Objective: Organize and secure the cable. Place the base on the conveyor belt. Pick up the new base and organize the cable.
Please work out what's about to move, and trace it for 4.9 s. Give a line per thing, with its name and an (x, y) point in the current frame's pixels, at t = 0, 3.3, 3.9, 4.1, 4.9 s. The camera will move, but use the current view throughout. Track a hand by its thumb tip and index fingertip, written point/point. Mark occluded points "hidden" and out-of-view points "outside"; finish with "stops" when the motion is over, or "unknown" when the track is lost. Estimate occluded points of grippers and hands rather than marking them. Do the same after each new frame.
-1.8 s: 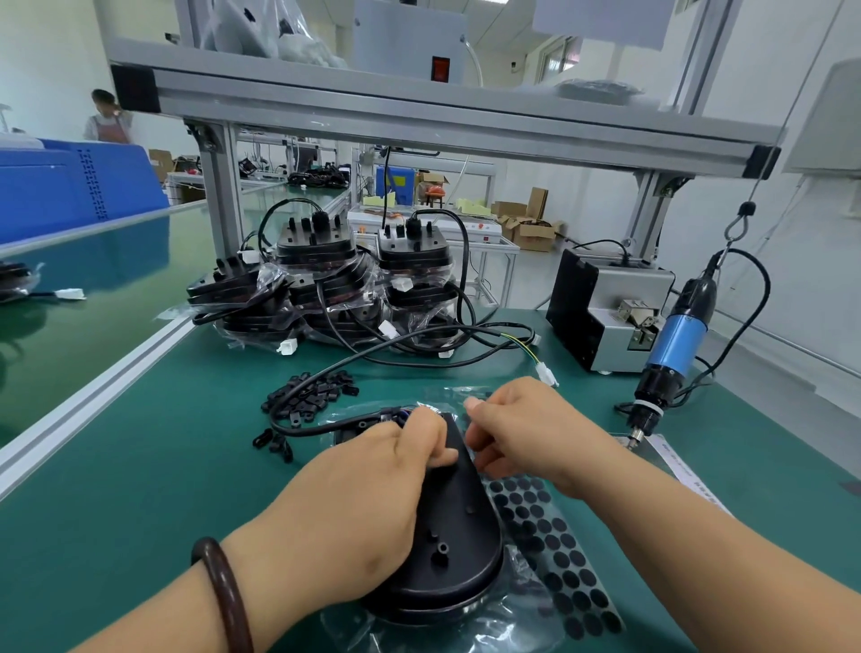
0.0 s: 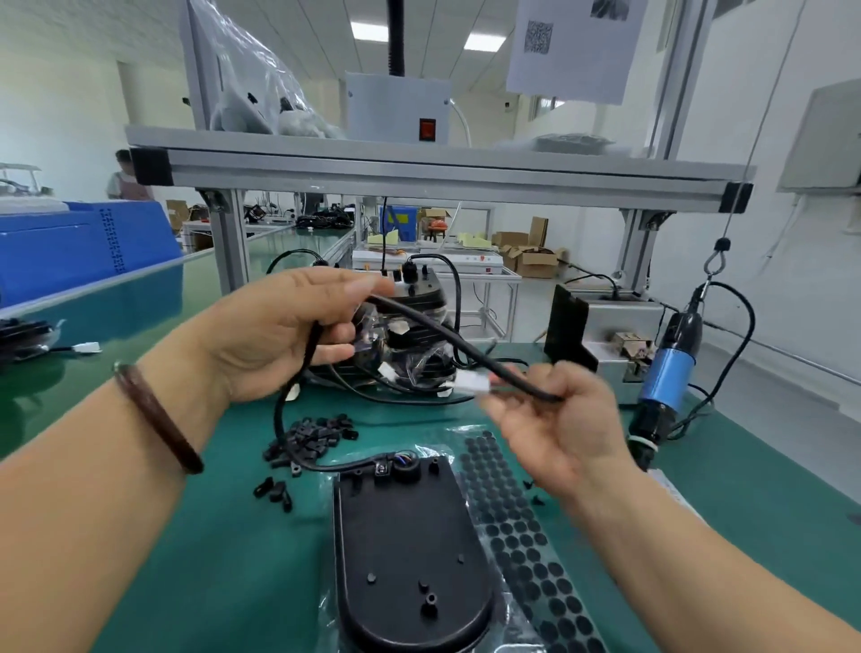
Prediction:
black cable with white connector: (417, 318) (12, 465) stops
black plastic base: (316, 291) (316, 291) (318, 290) (318, 290) (359, 279)
black cable with white connector: (285, 254) (285, 254) (285, 254) (285, 254) (278, 232)
left hand: (379, 295)/(396, 296) (33, 366)/outside (284, 281)/(284, 280) (292, 293)/(298, 302) (326, 289)/(318, 279)
right hand: (524, 384)/(543, 381) (85, 346)/(102, 380) (353, 270)/(349, 274) (346, 282)/(337, 297) (383, 290)/(381, 279)

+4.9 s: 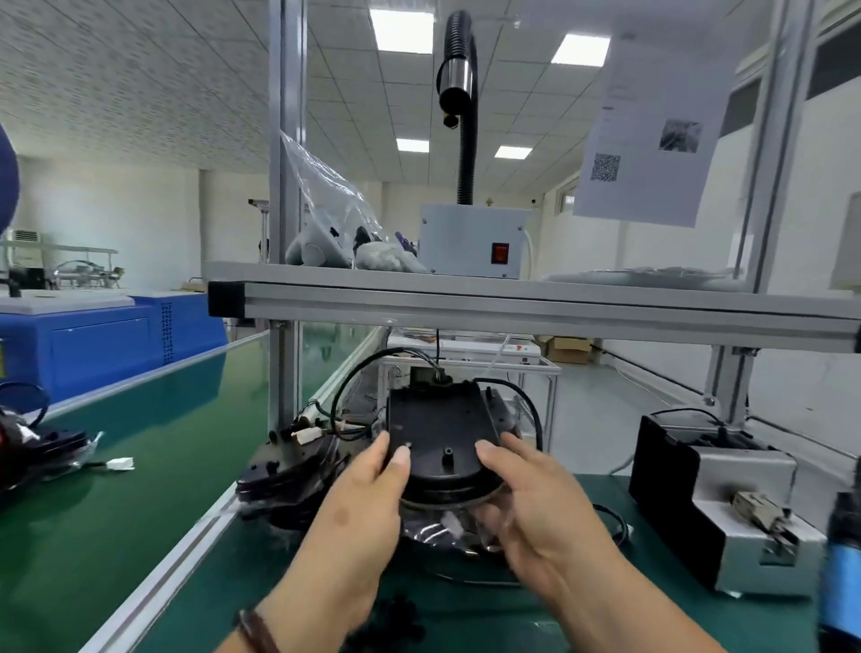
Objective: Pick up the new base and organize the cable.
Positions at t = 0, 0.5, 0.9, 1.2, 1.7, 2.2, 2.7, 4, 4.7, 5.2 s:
black plastic base: (443, 438) outside outside outside outside stops
black cable with white connector: (350, 373) (393, 521) (357, 651) (357, 651) (381, 640) (430, 414) (584, 432) (542, 381) (552, 423) (541, 448)
left hand: (402, 448)/(388, 425) outside outside outside (375, 553)/(355, 569) (446, 408)/(471, 402) (543, 467)/(536, 533) (503, 384)/(469, 398) (538, 428)/(500, 424) (479, 463)/(485, 419)
right hand: (471, 451)/(468, 437) outside outside outside (530, 588)/(537, 629) (490, 631)/(489, 641) (597, 405)/(615, 429) (715, 368)/(711, 374) (746, 430)/(747, 436) (649, 498)/(639, 488)

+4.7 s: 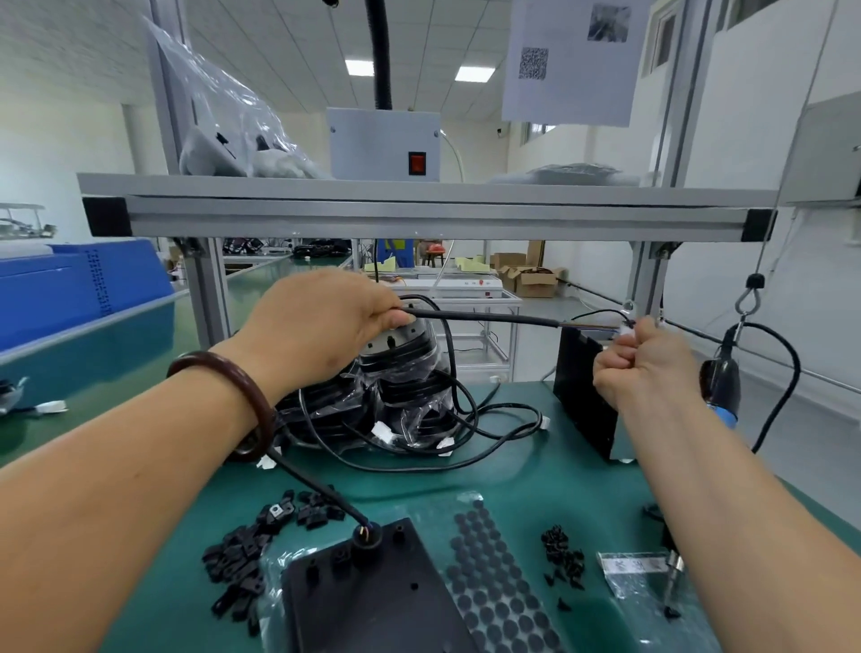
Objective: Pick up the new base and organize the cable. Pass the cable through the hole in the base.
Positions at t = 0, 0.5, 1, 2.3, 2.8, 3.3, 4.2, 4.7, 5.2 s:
black cable with white connector: (444, 315) (452, 348) (296, 444) (282, 492) (255, 504) (261, 507) (340, 475) stops
small black cable clip: hidden hidden hidden hidden hidden (335, 509) (347, 484) (351, 494) (356, 497)
left hand: (411, 311)/(394, 319) (354, 346)/(363, 307) (356, 520)/(375, 494) (376, 557)/(374, 551) (376, 541)/(384, 529) (376, 542)/(385, 529) (328, 485)/(351, 498) (351, 504)/(358, 511) (358, 510)/(358, 530)
right hand: (634, 315)/(631, 319) (550, 385)/(542, 377) (469, 458)/(474, 470) (392, 470)/(382, 467) (330, 493)/(321, 491) (328, 500)/(328, 496) (358, 491)/(349, 472) (356, 496)/(344, 477) (359, 491)/(347, 490)

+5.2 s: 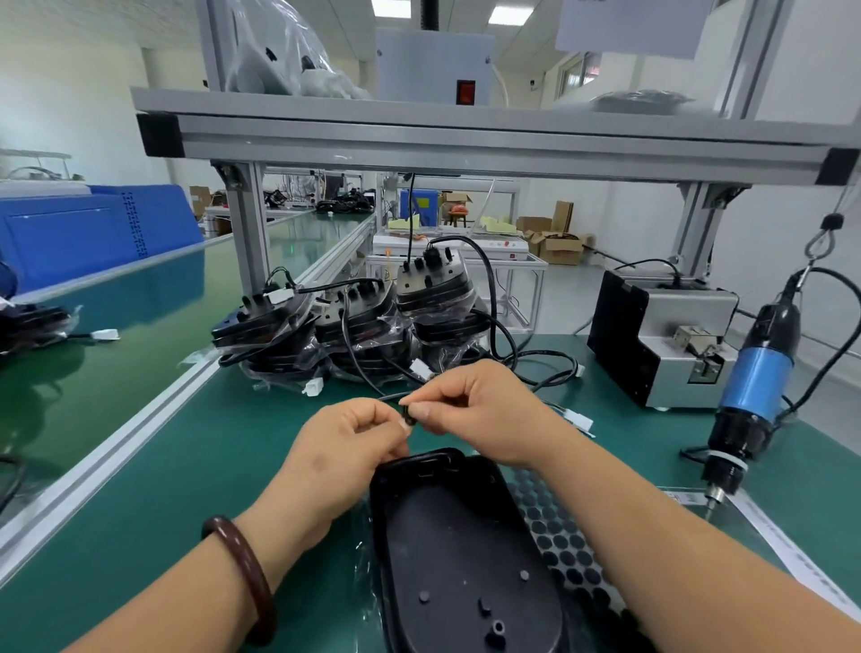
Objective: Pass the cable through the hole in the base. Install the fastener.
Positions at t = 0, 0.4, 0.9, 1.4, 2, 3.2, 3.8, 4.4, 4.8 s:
black cable with white connector: (393, 397) (393, 397) (397, 398) (395, 398) (411, 395) (424, 395) stops
small black cable clip: (408, 415) (427, 427) (427, 445) (426, 453) (422, 455) (430, 465) stops
left hand: (409, 427)/(411, 442) (417, 426)/(417, 435) (414, 457)/(410, 463) (415, 456)/(415, 459) (413, 451)/(409, 437) (415, 463)/(441, 444) (414, 459)/(439, 445) (445, 483)/(447, 434) (442, 473)/(445, 443)
right hand: (410, 409)/(398, 408) (418, 416)/(423, 422) (417, 431)/(428, 439) (418, 441)/(426, 445) (415, 451)/(431, 449) (581, 436)/(593, 448) (599, 457)/(608, 456) (593, 439)/(589, 452) (569, 450)/(570, 454)

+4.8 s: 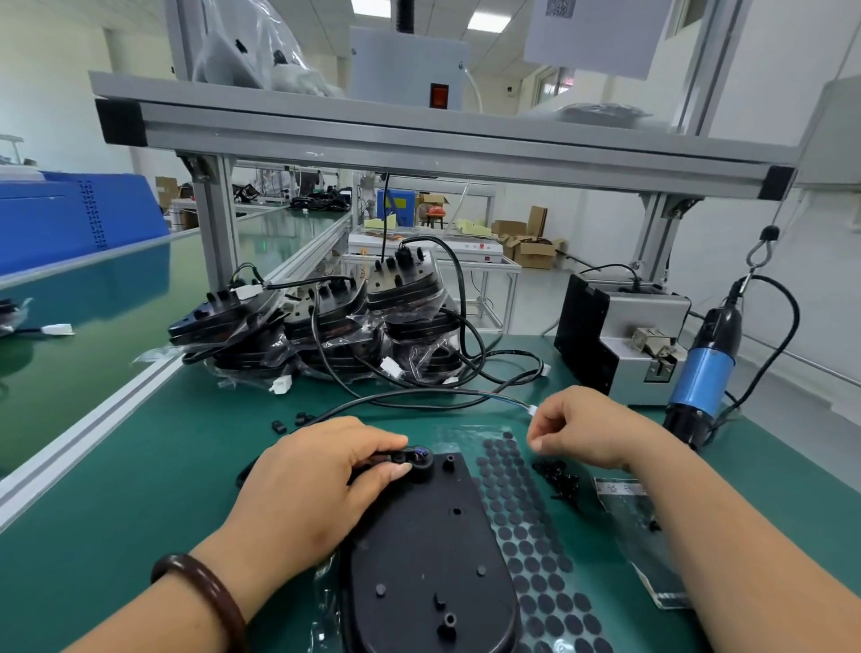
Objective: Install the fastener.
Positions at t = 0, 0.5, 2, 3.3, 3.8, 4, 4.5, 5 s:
black cable with white connector: (390, 393) (384, 395) (387, 392) (385, 396) (377, 407) stops
small black cable clip: (400, 458) (395, 456) (391, 454) (380, 453) (377, 465) (389, 472) (396, 464) (397, 463)
small black screw: hidden (532, 465) (395, 452) (383, 452) (385, 460) (395, 465) (397, 459) (400, 459)
left hand: (407, 467)/(410, 439) (393, 465)/(397, 432) (388, 456)/(390, 453) (374, 453)/(386, 447) (369, 458)/(391, 445) (392, 477)/(406, 451) (405, 472)/(393, 457) (408, 466)/(405, 441)
right hand: (532, 445)/(533, 449) (528, 464)/(539, 462) (395, 467)/(391, 454) (391, 458)/(391, 467) (400, 467)/(402, 476) (404, 472)/(403, 478) (407, 424)/(400, 446) (399, 449)/(400, 461)

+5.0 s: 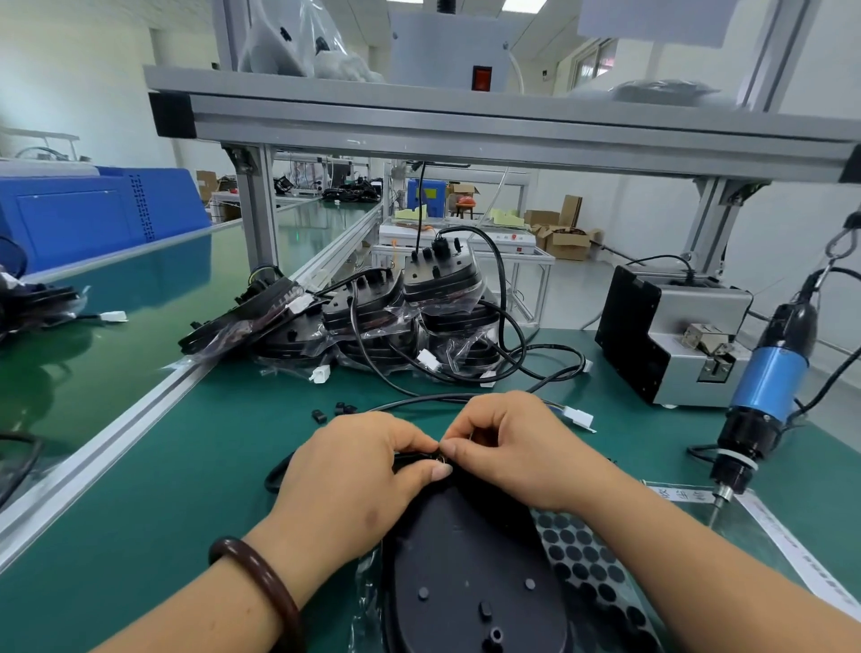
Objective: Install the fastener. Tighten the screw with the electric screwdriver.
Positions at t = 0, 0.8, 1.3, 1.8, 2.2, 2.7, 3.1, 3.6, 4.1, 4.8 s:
black cable with white connector: (417, 399) (415, 397) (453, 394) (455, 398) (423, 397) (368, 408) stops
blue and black electric screwdriver: (768, 384) (768, 384) (773, 390) (773, 382) (814, 276) (498, 264) (492, 271) (457, 266) stops
left hand: (451, 462)/(447, 436) (449, 470)/(436, 459) (455, 473)/(451, 453) (454, 472)/(451, 433) (449, 467)/(438, 461) (449, 461)/(434, 438) (450, 462)/(437, 431) (451, 459)/(440, 429) (452, 462)/(445, 435) (450, 465)/(449, 434)
right hand: (442, 444)/(442, 456) (452, 419)/(445, 409) (765, 328)/(778, 333) (730, 361)/(749, 393) (738, 255)/(764, 270) (448, 288)/(476, 258) (444, 292)/(471, 271) (412, 305)/(405, 262) (417, 305)/(409, 263) (412, 310)/(409, 295)

